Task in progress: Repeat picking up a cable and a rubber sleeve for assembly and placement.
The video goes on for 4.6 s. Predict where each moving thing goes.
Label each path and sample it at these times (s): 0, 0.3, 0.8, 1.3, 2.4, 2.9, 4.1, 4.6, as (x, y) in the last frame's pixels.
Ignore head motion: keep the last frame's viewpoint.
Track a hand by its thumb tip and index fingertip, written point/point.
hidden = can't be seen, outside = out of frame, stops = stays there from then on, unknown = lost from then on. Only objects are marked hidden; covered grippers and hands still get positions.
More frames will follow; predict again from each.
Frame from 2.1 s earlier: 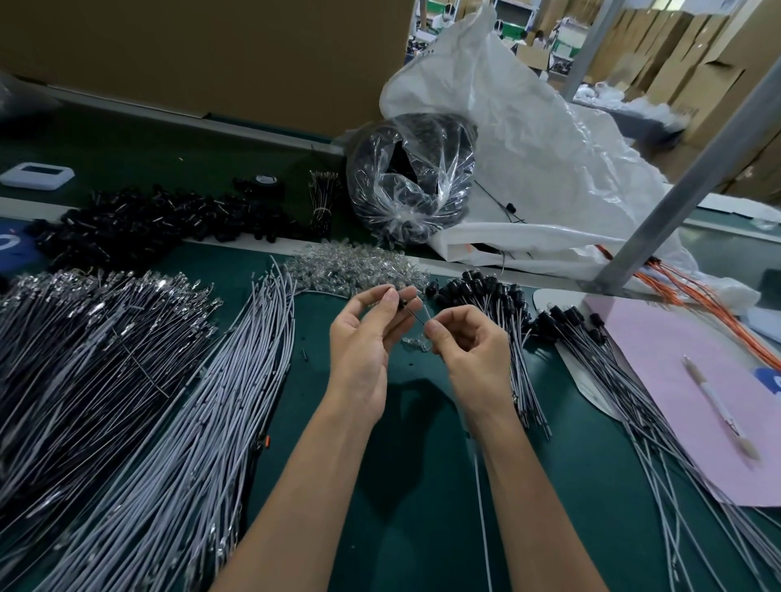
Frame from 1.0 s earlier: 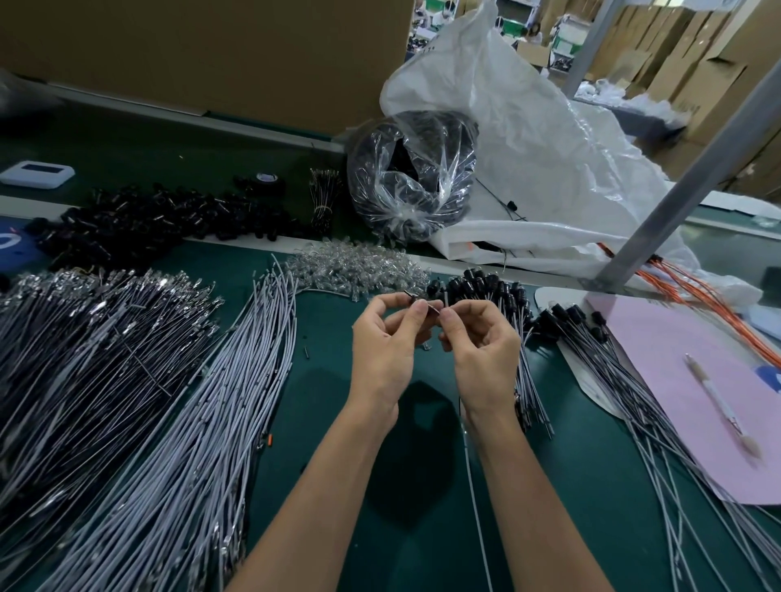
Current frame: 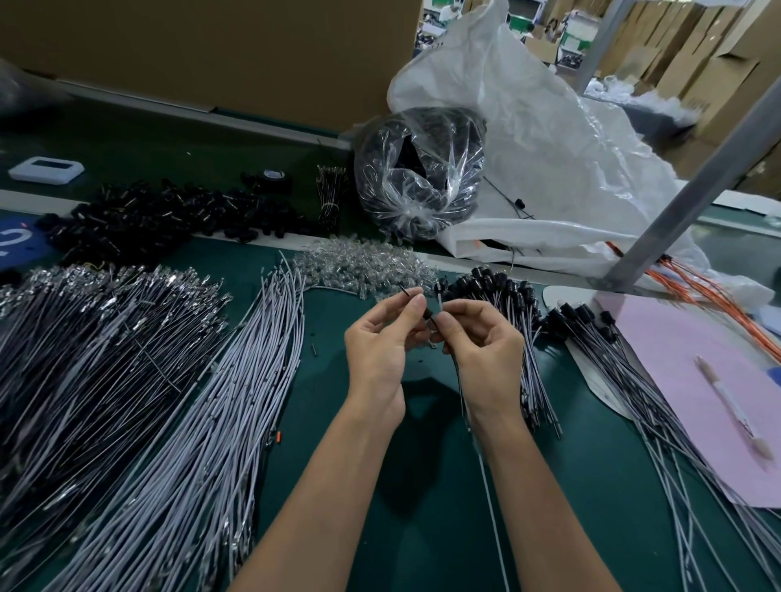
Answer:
grey cable with metal terminal: (477, 452) (482, 456) (490, 471) (488, 462) (470, 451) stops
black rubber sleeve: (426, 312) (406, 299) (405, 298) (409, 299) (429, 305) stops
short black cable with metal terminal: (461, 391) (453, 376) (451, 370) (450, 369) (401, 297) (404, 297) hidden hidden
left hand: (424, 302)/(424, 293) (401, 296)/(399, 285) (399, 297)/(398, 287) (402, 297)/(399, 287) (419, 301)/(415, 299) (421, 302)/(416, 299) (421, 301)/(415, 302) (430, 302)/(415, 298)
right hand: (436, 314)/(441, 308) (429, 317)/(430, 314) (431, 318)/(429, 321) (433, 318)/(429, 321) (443, 313)/(442, 311) stops

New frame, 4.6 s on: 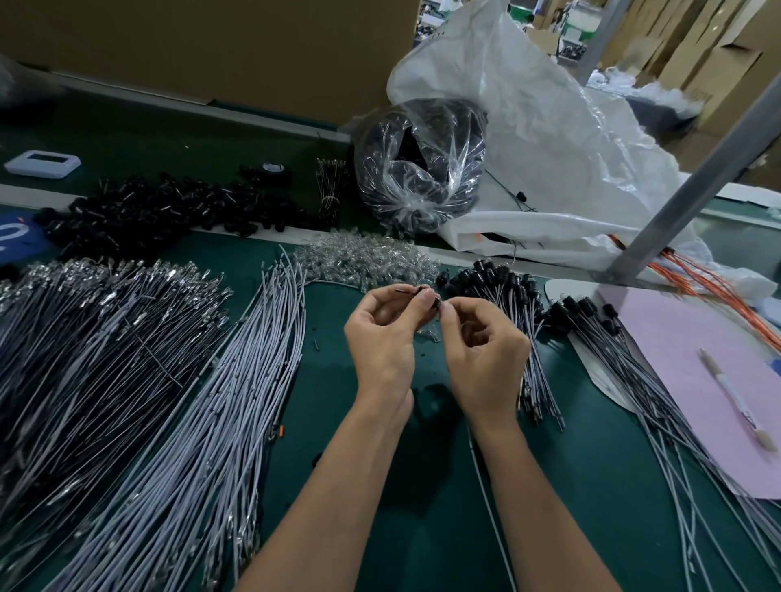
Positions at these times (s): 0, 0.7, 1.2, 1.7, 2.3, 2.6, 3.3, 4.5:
grey cable with metal terminal: (472, 449) (474, 447) (475, 451) (479, 460) (467, 446) (464, 441) (467, 444) (388, 292)
black rubber sleeve: (433, 298) (423, 295) (427, 298) (425, 300) (433, 311) (416, 316) (437, 337) (440, 320)
short black cable with metal terminal: hidden hidden hidden hidden (409, 296) (392, 289) (451, 385) (361, 280)
left hand: (433, 295)/(418, 292) (431, 296)/(412, 293) (439, 302)/(421, 298) (436, 302)/(420, 298) (426, 297)/(434, 299) (408, 286)/(420, 296) (445, 278)/(453, 294) (268, 220)/(277, 224)
right hand: (448, 302)/(443, 308) (443, 313)/(437, 301) (446, 311)/(443, 303) (436, 314)/(451, 299) (432, 319)/(436, 306) (415, 328)/(426, 326) (428, 355)/(439, 354) (436, 329)/(440, 326)

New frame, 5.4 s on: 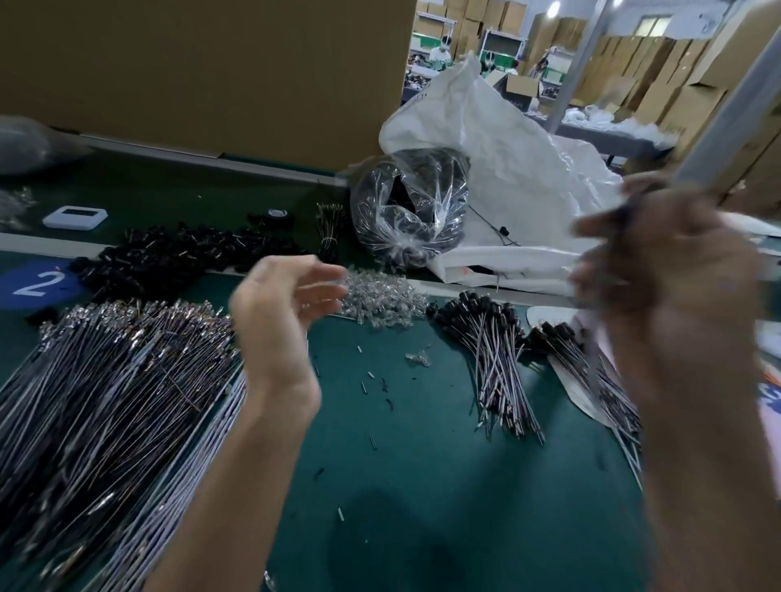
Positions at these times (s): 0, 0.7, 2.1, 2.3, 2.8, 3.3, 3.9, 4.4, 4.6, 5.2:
grey cable with metal terminal: (596, 348) (440, 435) (445, 434) (445, 437) (427, 441) (427, 443) (423, 442) (432, 444) (433, 444) (439, 447)
black rubber sleeve: (624, 216) (396, 315) (409, 325) (406, 326) (406, 324) (406, 329) (412, 325) stops
short black cable with metal terminal: (600, 293) (419, 384) (413, 386) (408, 383) (415, 386) (414, 389) (411, 388) (419, 388) stops
left hand: (311, 260)/(330, 265) (405, 320)/(410, 316) (398, 307)/(409, 302) (399, 306)/(405, 301) (400, 308)/(403, 302) stops
right hand: (616, 200)/(590, 198) (400, 346)/(404, 331) (408, 341)/(416, 334) (408, 346)/(408, 346) (411, 342)/(411, 347) (413, 345)/(410, 346) (414, 344)/(413, 345) (414, 343)/(413, 342) (412, 341)/(411, 342) (417, 337)/(414, 339)

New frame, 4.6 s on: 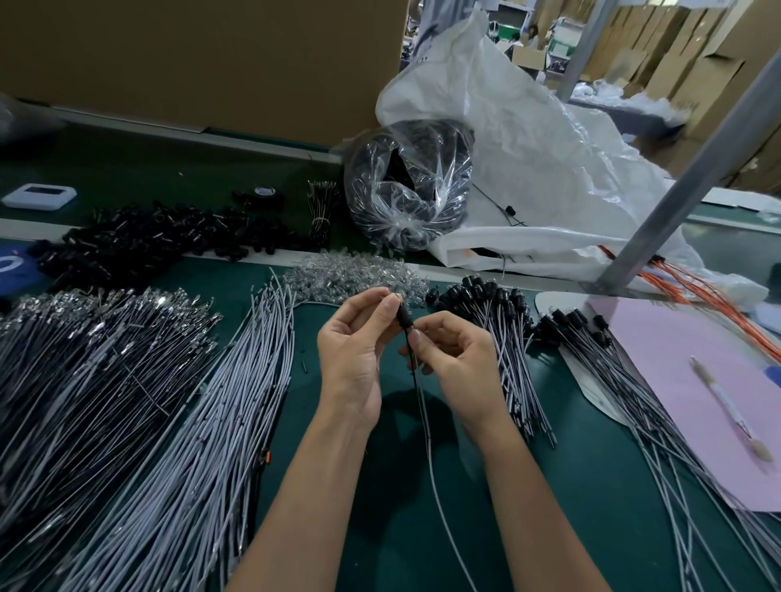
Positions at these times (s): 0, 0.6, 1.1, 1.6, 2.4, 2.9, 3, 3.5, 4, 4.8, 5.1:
grey cable with metal terminal: (430, 452) (437, 454) (440, 453) (440, 448) (442, 451) (439, 449) (437, 448) (376, 460) (373, 464) (370, 462) (374, 467)
black rubber sleeve: (404, 316) (406, 314) (403, 318) (401, 315) (420, 307) (404, 294) (396, 293) (363, 299) (416, 316) (429, 324) (430, 322)
short black cable with metal terminal: (416, 386) (421, 386) (420, 387) (421, 385) (421, 381) (411, 378) (403, 378) (368, 384) (372, 375) (373, 374) (376, 380)
left hand: (398, 304)/(389, 293) (395, 304)/(393, 292) (394, 300)/(395, 302) (392, 303)/(396, 301) (432, 323)/(431, 311) (418, 304)/(422, 297) (409, 301)/(414, 295) (369, 303)/(367, 302) (417, 322)/(415, 317) (424, 330)/(424, 314) (423, 330)/(425, 315)
right hand: (408, 334)/(406, 335) (413, 329)/(409, 332) (412, 332)/(406, 334) (413, 330)/(407, 328) (422, 327)/(412, 321) (403, 336)/(396, 336) (394, 338)/(391, 347) (436, 344)/(414, 316) (441, 315)/(448, 317) (434, 322)/(436, 316) (444, 320)/(438, 313)

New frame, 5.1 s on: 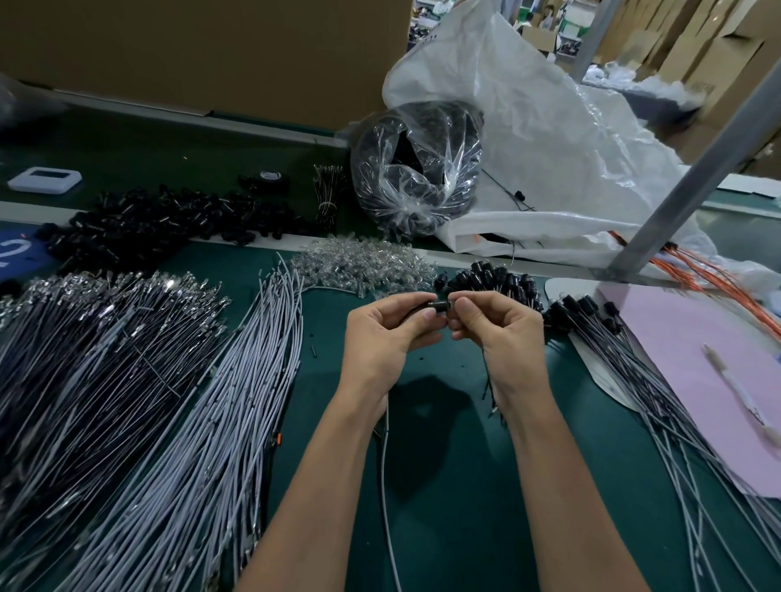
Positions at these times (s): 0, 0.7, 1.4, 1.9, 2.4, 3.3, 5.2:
grey cable with metal terminal: (384, 449) (383, 454) (378, 460) (387, 452) (385, 457) (390, 449) (677, 413)
black rubber sleeve: (441, 306) (442, 306) (446, 312) (447, 308) (447, 311) (440, 301) (624, 295)
left hand: (433, 314)/(435, 299) (433, 312)/(438, 295) (436, 318)/(442, 302) (438, 313)/(446, 299) (437, 313)/(443, 306) (429, 304)/(434, 294) (410, 283)/(430, 296)
right hand: (454, 304)/(449, 297) (452, 304)/(446, 303) (453, 309)/(450, 308) (456, 302)/(452, 302) (454, 306)/(451, 304) (456, 302)/(452, 297) (617, 266)/(611, 267)

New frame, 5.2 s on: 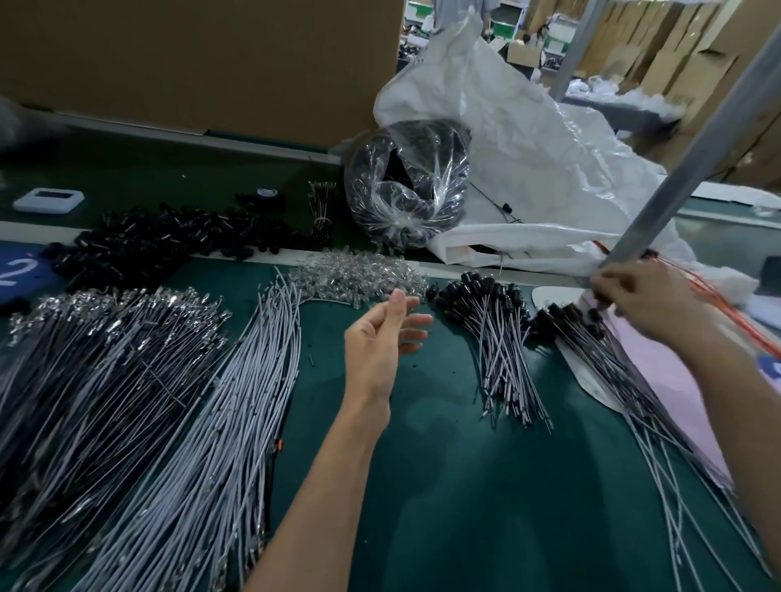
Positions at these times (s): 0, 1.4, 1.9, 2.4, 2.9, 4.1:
grey cable with metal terminal: hidden (290, 367) (357, 364) (394, 362) (464, 421) (400, 375)
left hand: (402, 293)/(421, 305) (345, 318)/(359, 319) (334, 396)/(339, 408) (297, 425)/(309, 426) (228, 371)/(234, 357) (141, 305)/(137, 301)
right hand: (594, 274)/(589, 274) (388, 324)/(378, 323) (454, 310)/(444, 307) (515, 307)/(508, 306) (524, 311)/(520, 311) (489, 307)/(480, 305)

